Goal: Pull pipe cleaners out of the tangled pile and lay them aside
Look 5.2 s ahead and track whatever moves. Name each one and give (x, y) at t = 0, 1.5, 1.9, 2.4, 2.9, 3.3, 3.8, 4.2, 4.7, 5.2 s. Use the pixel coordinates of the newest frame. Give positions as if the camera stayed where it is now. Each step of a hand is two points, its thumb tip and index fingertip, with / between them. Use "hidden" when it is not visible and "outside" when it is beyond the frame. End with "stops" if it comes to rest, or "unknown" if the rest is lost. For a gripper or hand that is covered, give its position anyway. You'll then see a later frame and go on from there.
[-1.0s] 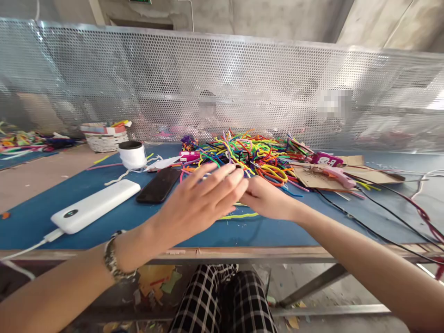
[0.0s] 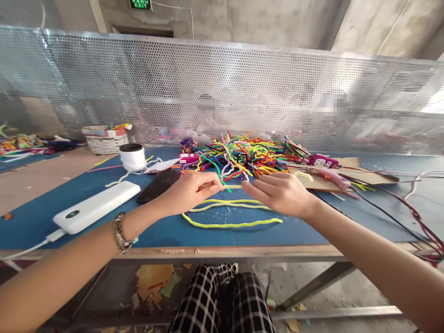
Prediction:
pale yellow pipe cleaner: (234, 187) (221, 192) (212, 183) (183, 161) (188, 171) (221, 202) (171, 157) (182, 162) (225, 194) (222, 184)
left hand: (223, 188)/(219, 196) (221, 188)/(209, 208) (198, 171)/(201, 191) (225, 191)/(224, 185) (215, 206)/(209, 209) (219, 200)/(208, 209) (219, 190)/(207, 198) (217, 203)/(214, 205) (218, 193)/(206, 202) (186, 183)/(181, 192)
right hand: (252, 188)/(247, 188) (239, 194)/(235, 199) (237, 188)/(232, 192) (225, 190)/(232, 206) (228, 216)/(220, 231) (239, 202)/(233, 208) (236, 188)/(230, 191) (235, 210)/(235, 232) (244, 194)/(238, 198) (270, 182)/(263, 189)

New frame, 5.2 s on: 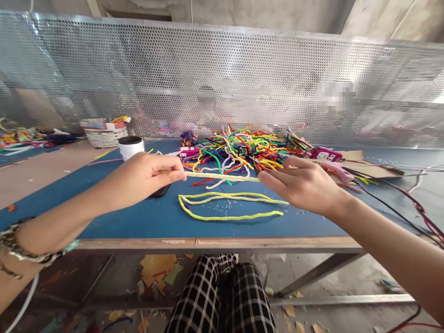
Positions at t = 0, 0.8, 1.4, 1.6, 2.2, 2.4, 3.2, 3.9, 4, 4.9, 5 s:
pale yellow pipe cleaner: (222, 176) (224, 210) (230, 199) stops
white pipe cleaner: (245, 167) (245, 167) (245, 167) (245, 167) (237, 177) (237, 179) (254, 141) (223, 176) stops
left hand: (185, 175)/(180, 184) (179, 213)/(155, 220) (198, 223)/(189, 190) (219, 229)/(219, 193) (226, 201)/(222, 190) (227, 189)/(220, 182) (212, 172)/(212, 172) (224, 181)/(219, 188) (224, 181)/(216, 189) (222, 177)/(216, 182) (220, 177)/(218, 179)
right hand: (271, 174)/(264, 181) (284, 203)/(276, 207) (261, 200)/(256, 188) (237, 227)/(228, 194) (239, 181)/(233, 178) (243, 179)/(239, 180) (266, 143)/(267, 147) (230, 179)/(226, 181) (229, 180)/(226, 182) (228, 178)/(231, 183) (229, 180)/(231, 184)

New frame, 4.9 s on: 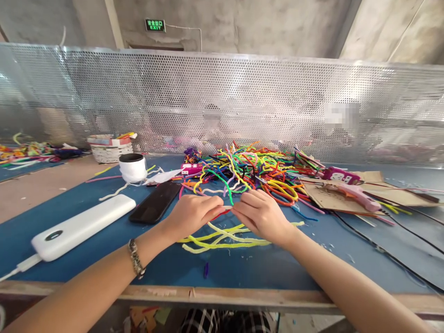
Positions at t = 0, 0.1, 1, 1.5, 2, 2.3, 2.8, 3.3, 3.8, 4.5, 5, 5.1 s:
white pipe cleaner: (228, 207) (229, 207) (230, 211) (230, 201) (227, 197) (229, 194) (226, 190) (225, 186) (223, 183) stops
left hand: (225, 208)/(218, 212) (223, 208)/(221, 208) (221, 212)/(227, 207) (215, 203)/(221, 201) (213, 200)/(220, 197) (212, 198)/(219, 197) (204, 188)/(210, 189) (199, 182)/(206, 183) (193, 179)/(198, 179) (190, 176)/(195, 177) (185, 173)/(190, 171) (184, 172)/(189, 170)
right hand: (232, 210)/(236, 214) (233, 211)/(236, 216) (234, 216)/(237, 225) (243, 206)/(235, 208) (246, 201)/(233, 197) (250, 194)/(239, 193) (250, 196)/(239, 194) (251, 194)/(244, 194) (255, 193)/(244, 189) (256, 191)/(253, 193) (259, 190)/(248, 187) (257, 190)/(245, 187)

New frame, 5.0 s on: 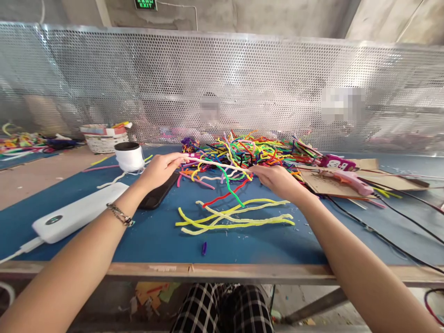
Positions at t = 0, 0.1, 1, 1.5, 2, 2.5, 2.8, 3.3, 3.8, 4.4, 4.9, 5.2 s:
white pipe cleaner: (219, 165) (219, 165) (219, 159) (221, 166) (223, 171) (225, 164) (227, 166) (236, 163) (222, 156) (214, 181) stops
left hand: (182, 159)/(187, 158) (181, 158)/(186, 157) (189, 166)/(191, 168) (190, 167)/(193, 169) (191, 169)/(194, 172) (188, 161)/(189, 167) (193, 165)/(189, 173) (207, 182)/(209, 185) (205, 179)/(205, 184) (214, 182)/(207, 187) (213, 182)/(203, 191) (211, 182)/(200, 192)
right hand: (256, 175)/(245, 173) (254, 175)/(242, 173) (249, 174)/(242, 173) (255, 171)/(251, 176) (259, 177)/(261, 184) (267, 171)/(267, 177) (267, 171)/(266, 176) (256, 163)/(257, 139) (216, 183)/(201, 175) (219, 184)/(218, 186) (219, 187)/(221, 189) (220, 185)/(222, 185)

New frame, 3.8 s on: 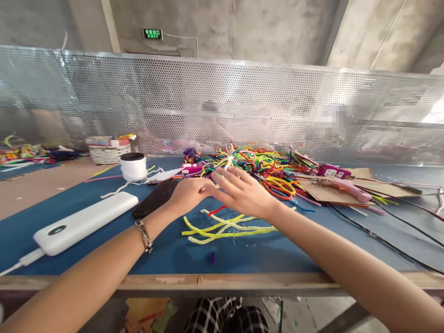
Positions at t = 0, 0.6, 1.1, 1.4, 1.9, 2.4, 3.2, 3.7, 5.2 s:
white pipe cleaner: (228, 164) (221, 188) (221, 189) (221, 189) (221, 189) (220, 187) (224, 173) (226, 169) (214, 173)
left hand: (212, 187)/(211, 192) (221, 189)/(214, 195) (220, 189)/(209, 199) (218, 189)/(207, 199) (216, 196)/(204, 206) (208, 190)/(197, 199) (194, 175)/(186, 184) (186, 168)/(183, 177) (170, 165)/(167, 167)
right hand: (225, 189)/(211, 181) (226, 191)/(224, 193) (226, 194)/(227, 196) (227, 192)/(228, 193) (234, 191)/(229, 193) (236, 187)/(230, 193) (256, 175)/(256, 183) (264, 172)/(270, 181) (257, 183)/(251, 187)

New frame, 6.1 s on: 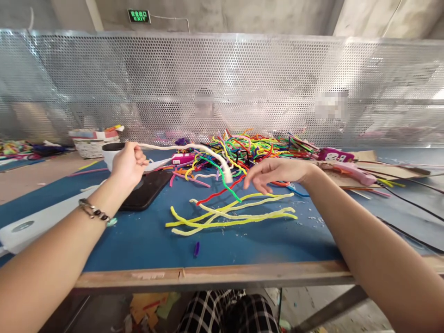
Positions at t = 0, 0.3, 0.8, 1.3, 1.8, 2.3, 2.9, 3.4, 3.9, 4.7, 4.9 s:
white pipe cleaner: (194, 146) (206, 155) (215, 147) (238, 206) stops
red pipe cleaner: (221, 192) (221, 192) (221, 192) (221, 192) (221, 193) (215, 175) (213, 161) (211, 165) (210, 170) hidden hidden
green pipe cleaner: (223, 180) (223, 180) (223, 180) (223, 180) (223, 180) (230, 171) (228, 158) (230, 159) (218, 165) (213, 175) (212, 175)
left hand: (142, 147)/(133, 151) (160, 148)/(161, 151) (171, 151)/(166, 160) (193, 210)/(179, 218) (207, 198)/(203, 198) (204, 182)/(202, 185) (186, 155)/(179, 168) (197, 160)/(180, 172) (201, 167)/(202, 166) (210, 179)/(209, 188) (210, 178)/(210, 187)
right hand: (252, 183)/(245, 191) (237, 158)/(225, 161) (251, 151)/(245, 155) (266, 198)/(268, 207) (235, 189)/(229, 186) (236, 171)/(232, 174) (231, 164)/(234, 173) (236, 161)/(240, 171) (224, 170)/(227, 172) (216, 183)/(217, 187) (220, 183)/(218, 186)

